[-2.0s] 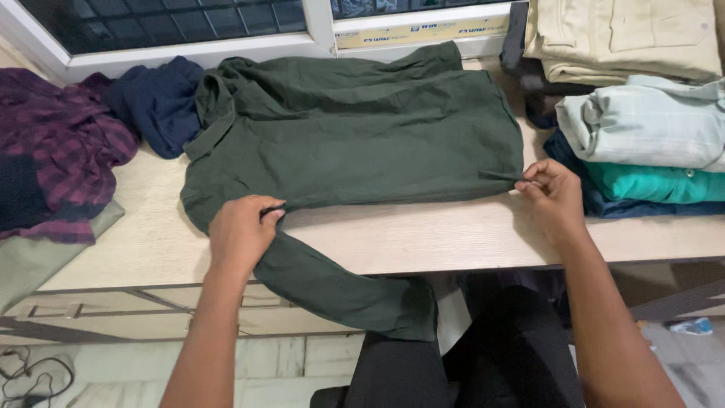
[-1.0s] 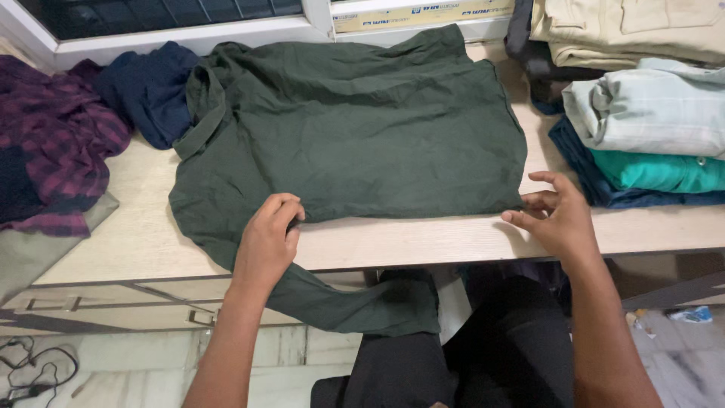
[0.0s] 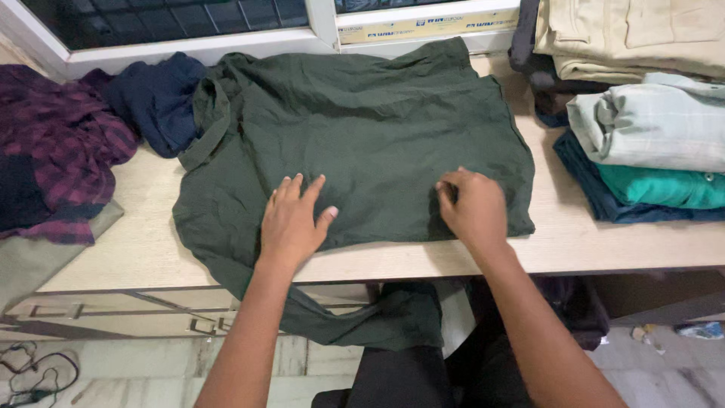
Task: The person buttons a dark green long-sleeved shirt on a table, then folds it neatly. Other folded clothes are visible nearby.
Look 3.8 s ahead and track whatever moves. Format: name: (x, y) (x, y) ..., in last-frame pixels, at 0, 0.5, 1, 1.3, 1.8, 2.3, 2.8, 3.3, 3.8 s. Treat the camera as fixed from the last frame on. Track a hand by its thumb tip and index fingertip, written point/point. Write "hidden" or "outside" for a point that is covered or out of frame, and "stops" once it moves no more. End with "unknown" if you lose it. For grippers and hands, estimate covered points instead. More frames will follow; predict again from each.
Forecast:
dark green long-sleeved shirt: (356, 153) (355, 154) (363, 157) (365, 159) (358, 161) (359, 161) (367, 172) stops
left hand: (330, 207)/(316, 175) (345, 229)/(311, 189) (264, 171)/(262, 169) (199, 173)/(169, 163) (167, 184)/(159, 191) (256, 184)/(235, 167) (267, 199)/(244, 171) (299, 182)/(279, 157) (243, 173)/(236, 164)
right hand: (442, 188)/(442, 181) (425, 210)/(459, 168) (381, 181)/(390, 155) (382, 184)/(390, 158) (378, 189)/(387, 163) (382, 187)/(392, 160) (397, 207)/(417, 174) (421, 181)/(445, 151) (467, 166)/(489, 142)

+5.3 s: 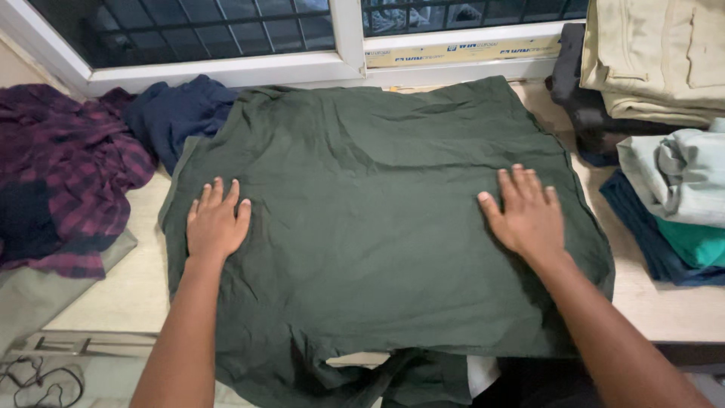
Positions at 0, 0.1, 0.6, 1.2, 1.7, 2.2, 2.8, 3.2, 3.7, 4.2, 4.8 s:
left hand: (245, 204)/(233, 181) (244, 200)/(230, 178) (305, 220)/(295, 193) (287, 237)/(268, 204) (379, 262)/(351, 223) (307, 249)/(275, 216) (308, 325)/(292, 318) (328, 351)/(320, 343) (310, 371)/(316, 362) (185, 331)/(166, 327) (127, 298)/(140, 296)
right hand: (483, 197)/(505, 170) (500, 189)/(531, 165) (446, 213)/(448, 184) (497, 211)/(523, 177) (387, 276)/(402, 236) (507, 253)/(531, 214) (544, 312)/(566, 309) (574, 361)/(572, 334) (596, 349)/(592, 336) (603, 340)/(591, 325) (617, 312)/(615, 310)

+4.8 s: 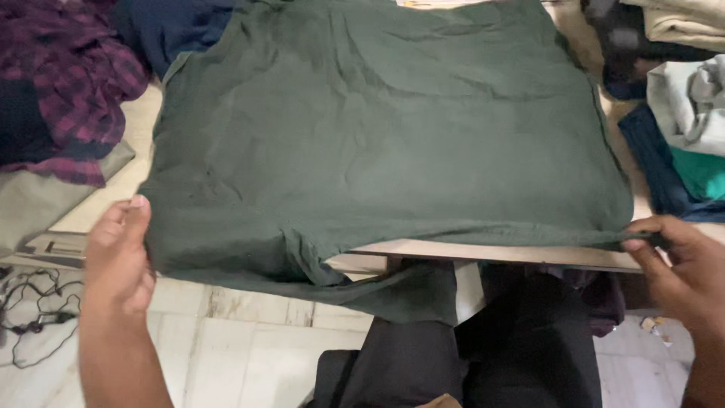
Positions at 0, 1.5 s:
dark green long-sleeved shirt: (391, 130) (404, 98)
left hand: (140, 197)/(153, 197) (257, 118)/(229, 91)
right hand: (628, 240)/(627, 239) (388, 316)/(388, 273)

